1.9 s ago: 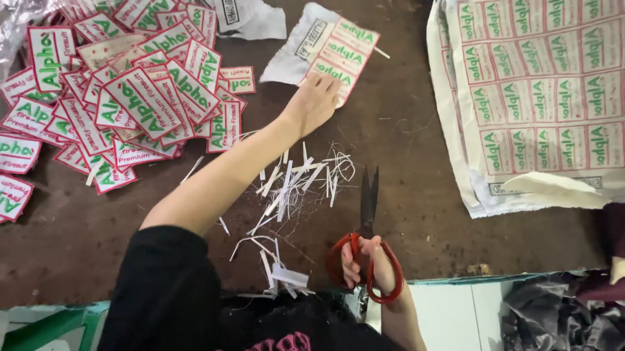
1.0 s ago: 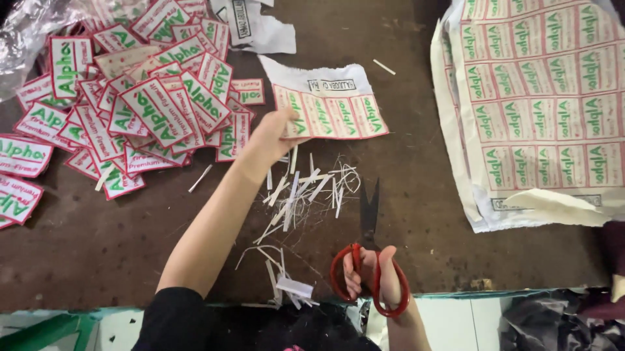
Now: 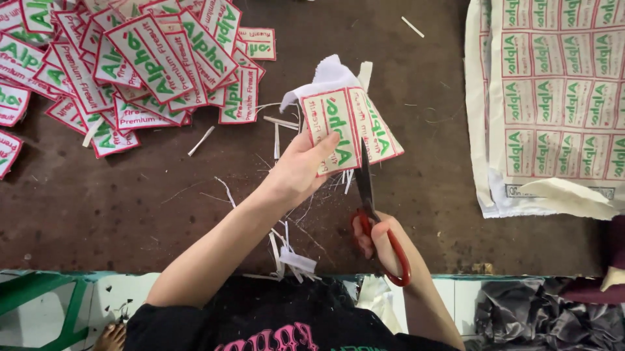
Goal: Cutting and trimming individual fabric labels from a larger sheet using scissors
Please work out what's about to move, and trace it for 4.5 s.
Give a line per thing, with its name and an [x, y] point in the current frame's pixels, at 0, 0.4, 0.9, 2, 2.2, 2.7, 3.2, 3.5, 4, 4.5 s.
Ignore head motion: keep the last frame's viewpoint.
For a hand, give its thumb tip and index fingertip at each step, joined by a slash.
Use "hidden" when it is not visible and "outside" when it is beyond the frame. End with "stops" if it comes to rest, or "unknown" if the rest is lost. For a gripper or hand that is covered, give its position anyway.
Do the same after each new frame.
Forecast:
red-handled scissors: [371, 214] [368, 212] [365, 208] [366, 200] [364, 198] [363, 198] [363, 195] [360, 195] [359, 191] [360, 197]
white fabric strip of Alpha labels: [353, 112] [350, 115] [352, 112] [360, 125] [361, 122] [365, 130] [355, 120] [355, 129] [358, 128] [351, 124]
single red-bordered Alpha label: [331, 131] [331, 131] [329, 131] [339, 144] [335, 141] [335, 151] [334, 151] [332, 159] stops
left hand: [340, 132]/[347, 121] [338, 134]/[348, 120] [337, 134]/[350, 119] [353, 155]/[366, 139] [351, 151]/[362, 133] [344, 143]/[353, 135] [348, 125]/[352, 117] [349, 130]/[347, 120] [353, 131]/[349, 125] [339, 122]/[340, 117]
right hand: [386, 226]/[355, 243] [384, 229]/[359, 244] [375, 223]/[362, 239] [382, 218]/[358, 231] [373, 215]/[358, 230] [377, 214]/[356, 230] [368, 214]/[354, 228] [366, 210]/[353, 228] [364, 206]/[349, 224] [379, 205]/[346, 230]

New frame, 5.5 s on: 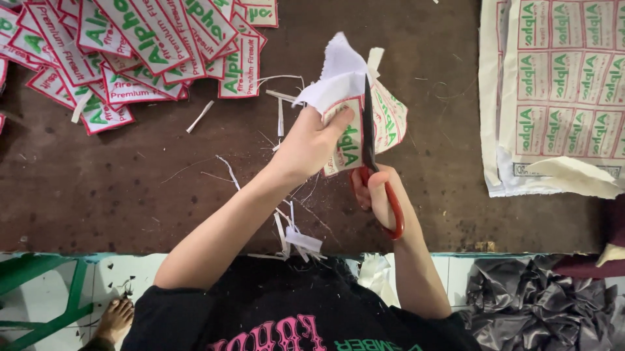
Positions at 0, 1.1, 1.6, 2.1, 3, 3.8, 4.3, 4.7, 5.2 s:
red-handled scissors: [370, 164] [373, 178] [368, 172] [371, 177] [362, 174] [361, 175] [394, 214] [387, 209] [491, 244]
white fabric strip of Alpha labels: [366, 99] [371, 114] [368, 109] [365, 109] [367, 107] [370, 103] [353, 121] [352, 128] [411, 153]
single red-bordered Alpha label: [343, 136] [336, 147] [335, 143] [335, 145] [334, 147] [330, 146] [304, 150] [306, 162] [372, 153]
left hand: [347, 105]/[354, 96] [347, 114]/[356, 107] [346, 111]/[355, 102] [342, 113]/[348, 99] [344, 117]/[348, 109] [341, 118]/[352, 111] [324, 137]/[337, 134] [327, 151]/[314, 137] [403, 133]/[416, 137]
right hand: [386, 176]/[364, 199] [397, 200]/[356, 204] [378, 183]/[353, 205] [391, 199]/[349, 191] [381, 187]/[352, 201] [388, 184]/[345, 203] [422, 243]/[363, 215] [416, 233]/[376, 236] [554, 285]/[444, 232]

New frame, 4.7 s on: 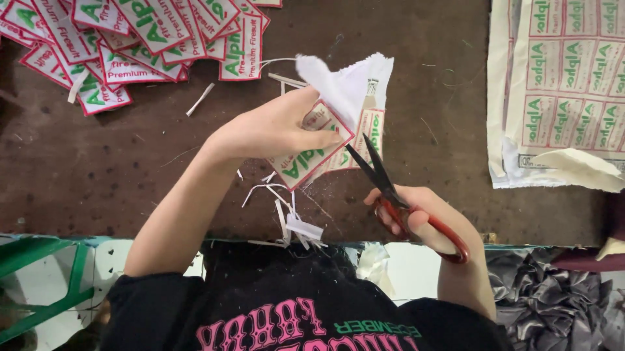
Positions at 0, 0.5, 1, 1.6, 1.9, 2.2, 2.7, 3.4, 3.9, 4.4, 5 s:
red-handled scissors: [393, 196] [499, 233] [398, 203] [384, 172] [382, 168] [381, 168] [375, 166] [371, 162] [391, 147] [388, 137] [419, 98]
white fabric strip of Alpha labels: [359, 112] [421, 137] [363, 161] [354, 170] [353, 169] [352, 169] [354, 171] [353, 174] [354, 173] [341, 126] [368, 98]
single red-bordered Alpha label: [311, 146] [380, 136] [312, 139] [313, 140] [313, 141] [313, 141] [317, 148] [318, 153] [315, 150] [242, 103] [275, 117]
left hand: [332, 136]/[319, 121] [415, 115]/[427, 120] [338, 127]/[346, 110] [339, 131]/[336, 131] [340, 126]/[337, 124] [340, 128]/[339, 125] [343, 137]/[346, 125] [338, 141]/[340, 130] [341, 144]/[351, 122] [231, 75]/[230, 76] [250, 104]/[249, 113]
right hand: [423, 220]/[380, 224] [564, 275]/[450, 221] [414, 216]/[386, 229] [402, 193]/[371, 187] [399, 191]/[369, 188] [392, 194]/[373, 190] [380, 192]/[359, 181] [376, 191]/[357, 178] [400, 160]/[370, 162] [367, 149]/[402, 125] [401, 99]/[430, 89]

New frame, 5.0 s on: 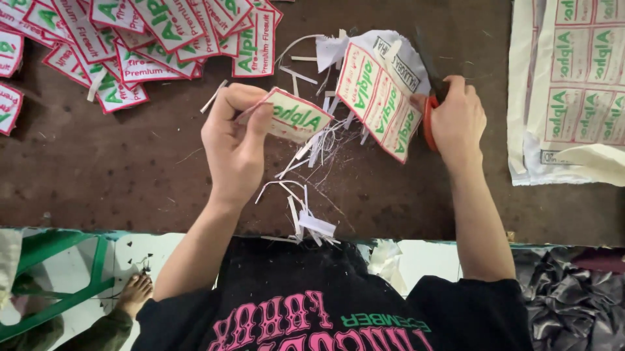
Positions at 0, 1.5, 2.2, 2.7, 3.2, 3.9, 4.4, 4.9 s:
red-handled scissors: [436, 93] [399, 192] [389, 195] [385, 190] [380, 177] [397, 186] [390, 193] [384, 189]
white fabric strip of Alpha labels: [383, 93] [397, 68] stops
single red-bordered Alpha label: [290, 115] [326, 168] [331, 177] [332, 176] [347, 176] [341, 168] [349, 178] [347, 178]
left hand: [265, 103]/[264, 111] [333, 153]/[344, 147] [337, 162]/[340, 167] [336, 162]/[335, 168] [345, 142]/[351, 131] [338, 141]/[345, 135] [350, 150]/[351, 152] [348, 148]/[350, 151]
right hand: [417, 94]/[448, 83] [381, 224]/[386, 159] [361, 238]/[385, 177] [359, 234]/[380, 175] [346, 199]/[349, 168] [379, 220]/[382, 157] [361, 233]/[387, 172] [360, 230]/[381, 166]

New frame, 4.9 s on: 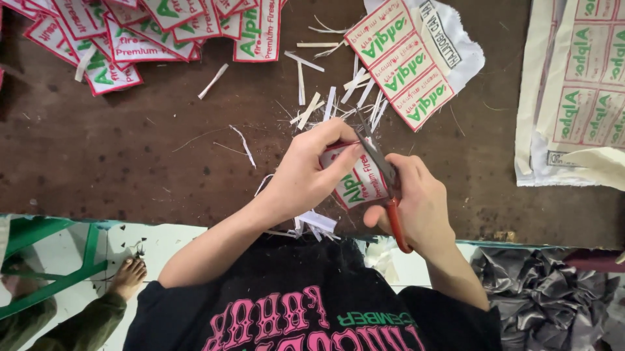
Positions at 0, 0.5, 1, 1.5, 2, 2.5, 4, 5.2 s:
red-handled scissors: [391, 187] [416, 173] [426, 175] [400, 182] [388, 183] [388, 189] [459, 182] [427, 198]
white fabric strip of Alpha labels: [411, 59] [411, 59] [411, 59] [411, 59] [411, 59] [411, 59] [411, 59] [413, 25]
single red-bordered Alpha label: [354, 175] [365, 158] [371, 163] [354, 175] [353, 181] [352, 178] [244, 18] outside
left hand: [358, 144]/[359, 148] [332, 131]/[341, 112] [342, 139]/[348, 126] [343, 146]/[355, 148] [344, 154]/[356, 159] [346, 154]/[354, 157] [299, 3]/outside [387, 43]/[403, 21]
right hand: [364, 228]/[388, 162] [388, 178]/[387, 156] [387, 182]/[389, 161] [361, 218]/[401, 151] [349, 222]/[392, 161] [361, 222]/[382, 172] [463, 184]/[426, 177] [464, 218]/[387, 196]

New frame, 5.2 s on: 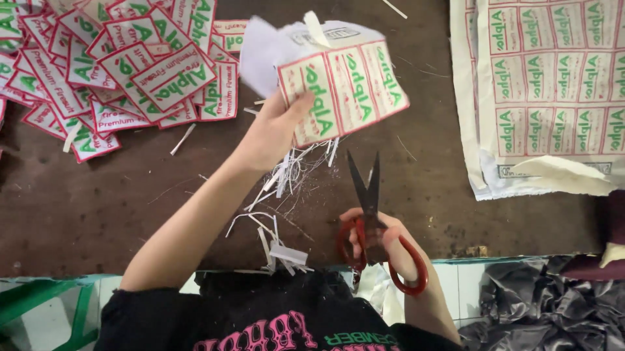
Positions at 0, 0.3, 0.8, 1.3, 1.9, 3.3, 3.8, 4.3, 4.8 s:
red-handled scissors: [370, 219] [359, 209] [353, 214] [347, 203] [345, 201] [342, 204] [342, 203] [339, 198] [341, 196]
white fabric strip of Alpha labels: [330, 80] [322, 100] [322, 90] [323, 99] [320, 105] [318, 108] [316, 114] [311, 108] [312, 115]
left hand: [310, 96]/[325, 77] [305, 119]/[322, 108] [287, 117]/[305, 97] [287, 121]/[306, 102] [288, 123]/[306, 104] [283, 123]/[302, 104] [285, 129]/[309, 111] [301, 137]/[316, 120] [305, 123]/[315, 115]
right hand: [394, 231]/[342, 222] [375, 233]/[332, 216] [358, 236]/[334, 226] [352, 230]/[335, 222] [360, 238]/[327, 205] [362, 242]/[324, 208] [351, 240]/[324, 209] [352, 238]/[325, 210] [345, 229]/[329, 207]

